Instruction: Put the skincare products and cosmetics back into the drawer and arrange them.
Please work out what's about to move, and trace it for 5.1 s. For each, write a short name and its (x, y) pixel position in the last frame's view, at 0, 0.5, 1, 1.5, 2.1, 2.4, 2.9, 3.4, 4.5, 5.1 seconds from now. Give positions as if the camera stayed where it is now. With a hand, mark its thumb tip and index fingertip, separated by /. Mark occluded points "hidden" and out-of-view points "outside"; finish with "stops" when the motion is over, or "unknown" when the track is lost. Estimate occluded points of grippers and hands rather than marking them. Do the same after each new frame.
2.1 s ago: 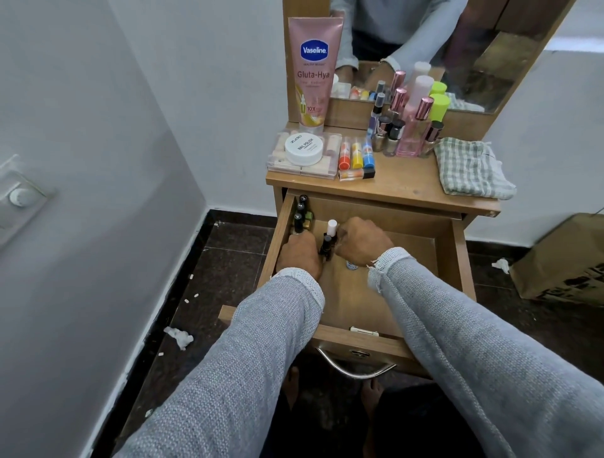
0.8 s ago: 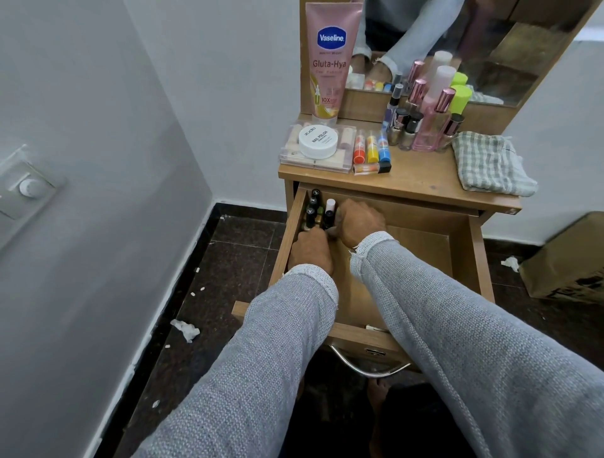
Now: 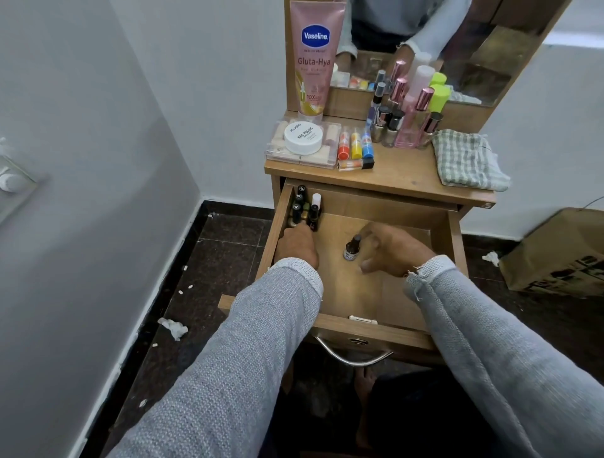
lilac nail polish bottle with black cap: (351, 248) (324, 239) (313, 224) (313, 223) stops
peach lip gloss with black cap: (356, 164) (356, 164) (356, 164) (356, 164) (356, 164) (356, 164) (358, 165) (397, 170) (400, 165) (400, 165)
left hand: (306, 246)/(305, 237) (309, 258)/(305, 251) (308, 252)/(304, 246) (307, 252)/(305, 247) (316, 249)/(311, 248) (330, 253)/(325, 256) (330, 249)/(325, 251) (328, 245)/(328, 246) (339, 227)/(336, 229) (340, 227)/(337, 232)
right hand: (359, 271)/(360, 241) (321, 251)/(328, 253) (309, 239)/(319, 241) (309, 238)/(324, 241) (342, 204)/(347, 212) (365, 158)/(369, 150) (360, 168)/(361, 163) (392, 170)/(399, 166) (336, 167)/(342, 151) (348, 202)/(342, 166)

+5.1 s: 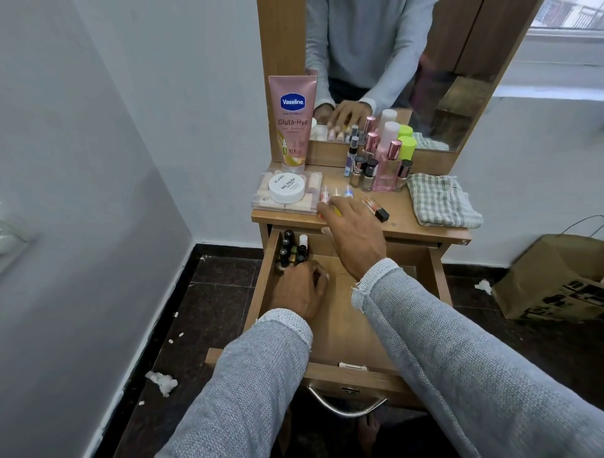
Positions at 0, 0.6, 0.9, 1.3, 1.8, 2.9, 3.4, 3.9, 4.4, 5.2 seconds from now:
peach lip gloss with black cap: (377, 210) (377, 210) (377, 210) (377, 210) (377, 210) (377, 210) (377, 210) (377, 210) (377, 210) (353, 254)
bunch of red, yellow and blue lip balms: (337, 196) (340, 205) (344, 196) (350, 232) (337, 272) (329, 269) stops
left hand: (326, 271)/(324, 275) (325, 272)/(328, 279) (327, 273)/(332, 280) (320, 273)/(325, 280) (317, 289)/(314, 284) (323, 305)/(329, 281) (324, 302)/(330, 281) (325, 302)/(330, 279) (323, 302)/(330, 279) (317, 302)/(324, 284)
right hand: (333, 245)/(324, 212) (352, 233)/(337, 208) (352, 204)/(345, 188) (361, 235)/(363, 212) (345, 271)/(347, 263) (339, 266)/(341, 261) (346, 271)/(344, 266) (347, 270)/(343, 261) (356, 244)/(354, 243) (365, 261)/(366, 253)

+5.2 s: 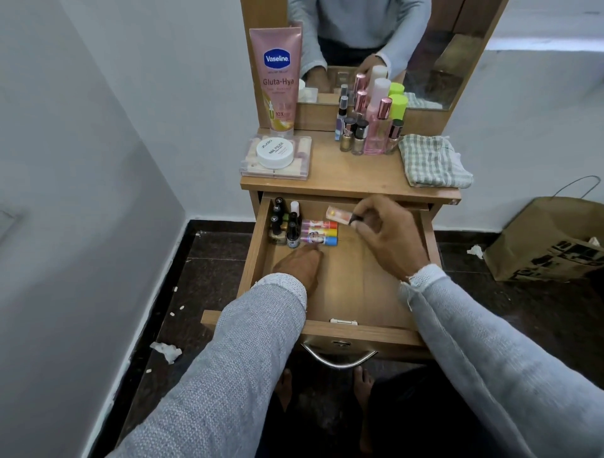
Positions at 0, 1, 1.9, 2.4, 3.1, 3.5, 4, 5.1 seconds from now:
peach lip gloss with black cap: (343, 217) (320, 248) stops
round white jar: (275, 152) (275, 152) (275, 152) (275, 152) (275, 152) (275, 152) (275, 152) (317, 153)
left hand: (310, 267)/(316, 250) (304, 262)/(312, 256) (308, 264)/(315, 258) (310, 271)/(321, 263) (303, 265)/(305, 259) (304, 267)/(308, 261) (299, 262)/(305, 252) (248, 155)/(242, 172)
right hand: (355, 223)/(356, 215) (329, 253)/(328, 246) (339, 256)/(336, 236) (336, 251)/(338, 231) (336, 252)/(336, 229) (335, 253)/(337, 228) (321, 206)/(328, 195) (307, 160)/(326, 139)

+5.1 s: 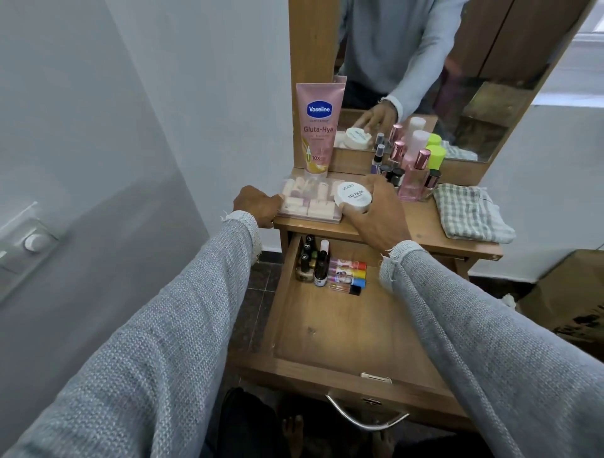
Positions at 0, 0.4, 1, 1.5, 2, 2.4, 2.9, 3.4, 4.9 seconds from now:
clear plastic box of cream-coloured cosmetics: (310, 199) (277, 208) (326, 262) (341, 333) (325, 319) (325, 317) (325, 319) (327, 322) (340, 314)
left hand: (283, 196)/(275, 210) (247, 209)/(248, 214) (290, 265)/(291, 273) (324, 325)/(328, 308) (343, 346)/(328, 317) (344, 348)/(327, 319) (344, 347)/(329, 319) (338, 343)/(329, 314) (349, 291)/(349, 279)
right hand: (342, 205)/(362, 185) (335, 215)/(356, 191) (358, 259)/(352, 270) (362, 331)/(367, 336) (344, 319)/(352, 325) (342, 317)/(352, 322) (342, 319)/(350, 320) (343, 359)/(345, 306) (382, 289)/(387, 281)

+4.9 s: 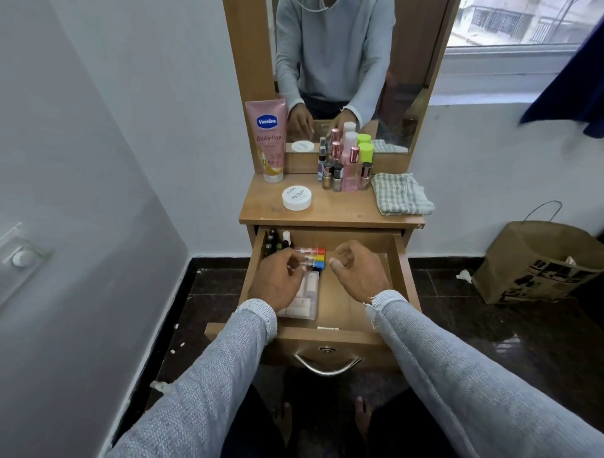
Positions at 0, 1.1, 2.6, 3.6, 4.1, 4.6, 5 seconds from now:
small glass bottle with dark cap: (327, 177) (327, 174) (331, 255) (330, 246) stops
small glass bottle with dark cap: (364, 176) (366, 174) (354, 257) (341, 247) stops
left hand: (304, 265)/(304, 256) (330, 179)/(324, 167) (334, 257)/(332, 251) (329, 248)/(326, 242) (334, 244)/(325, 241) stops
right hand: (331, 260)/(335, 254) (364, 177)/(372, 163) (349, 263)/(354, 251) (342, 258)/(342, 259) (340, 259)/(342, 261) (340, 259)/(342, 262) (346, 258)/(348, 256)

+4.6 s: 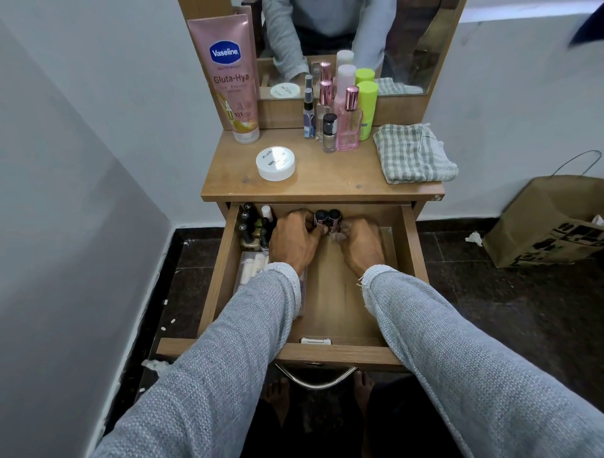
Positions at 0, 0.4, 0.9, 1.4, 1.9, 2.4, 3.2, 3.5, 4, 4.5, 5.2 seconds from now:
small glass bottle with black cap: (329, 133) (329, 133) (329, 133) (329, 131) (337, 190) (363, 228) (348, 223) stops
left hand: (327, 224)/(316, 219) (325, 223)/(312, 222) (325, 120)/(321, 111) (333, 131)/(326, 122) (344, 188)/(333, 177) (323, 244)/(320, 233) (316, 246)/(320, 235) (316, 245)/(319, 234) (316, 245)/(319, 234) (319, 236)/(320, 226) (308, 216)/(308, 208)
right hand: (335, 237)/(337, 240) (341, 236)/(344, 232) (349, 206)/(361, 207) (355, 205)/(363, 206) (329, 220)/(342, 190) (354, 237)/(360, 228) (349, 234)/(353, 222) (350, 235)/(353, 222) (353, 237)/(353, 226) (341, 235)/(360, 219) (337, 224)/(345, 219)

